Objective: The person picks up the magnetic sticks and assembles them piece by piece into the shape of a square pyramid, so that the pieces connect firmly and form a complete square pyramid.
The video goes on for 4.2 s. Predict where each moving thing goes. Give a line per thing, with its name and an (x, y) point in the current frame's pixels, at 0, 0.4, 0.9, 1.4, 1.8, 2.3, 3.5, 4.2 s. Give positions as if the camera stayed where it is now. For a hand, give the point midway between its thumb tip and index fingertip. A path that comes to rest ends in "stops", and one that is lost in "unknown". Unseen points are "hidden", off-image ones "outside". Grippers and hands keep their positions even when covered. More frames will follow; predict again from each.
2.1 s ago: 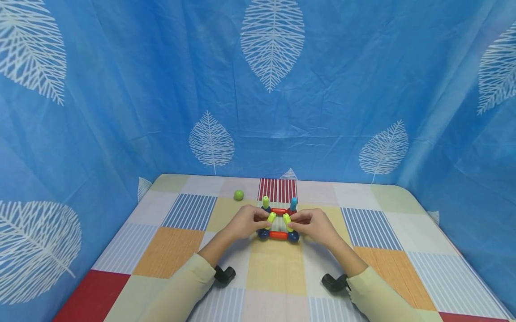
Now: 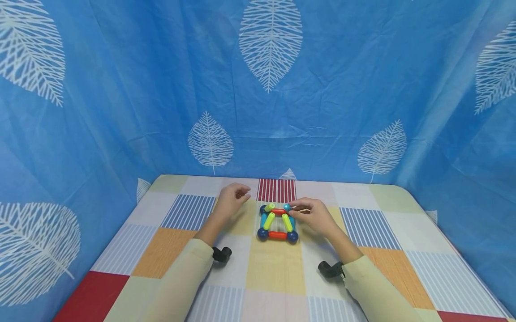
green magnetic ball: (238, 195) (238, 195) (238, 194) (238, 195) (238, 195) (246, 197) (275, 207) (278, 209)
left hand: (251, 193) (241, 189) (241, 192) (241, 194) (241, 195) (249, 197) (278, 207) (282, 209)
right hand: (291, 210) (293, 216) (292, 236) (294, 238) (294, 237) (294, 236) (294, 237) (292, 230)

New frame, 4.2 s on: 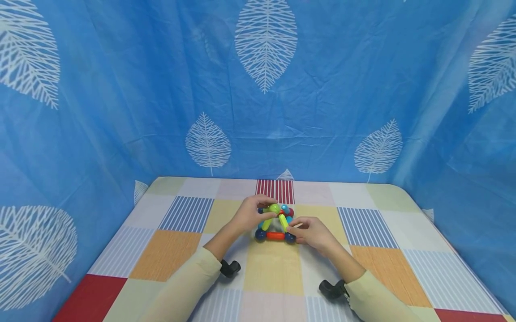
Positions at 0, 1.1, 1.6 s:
left hand: (280, 210) (264, 230) (264, 230)
right hand: (289, 230) (285, 219) (288, 225)

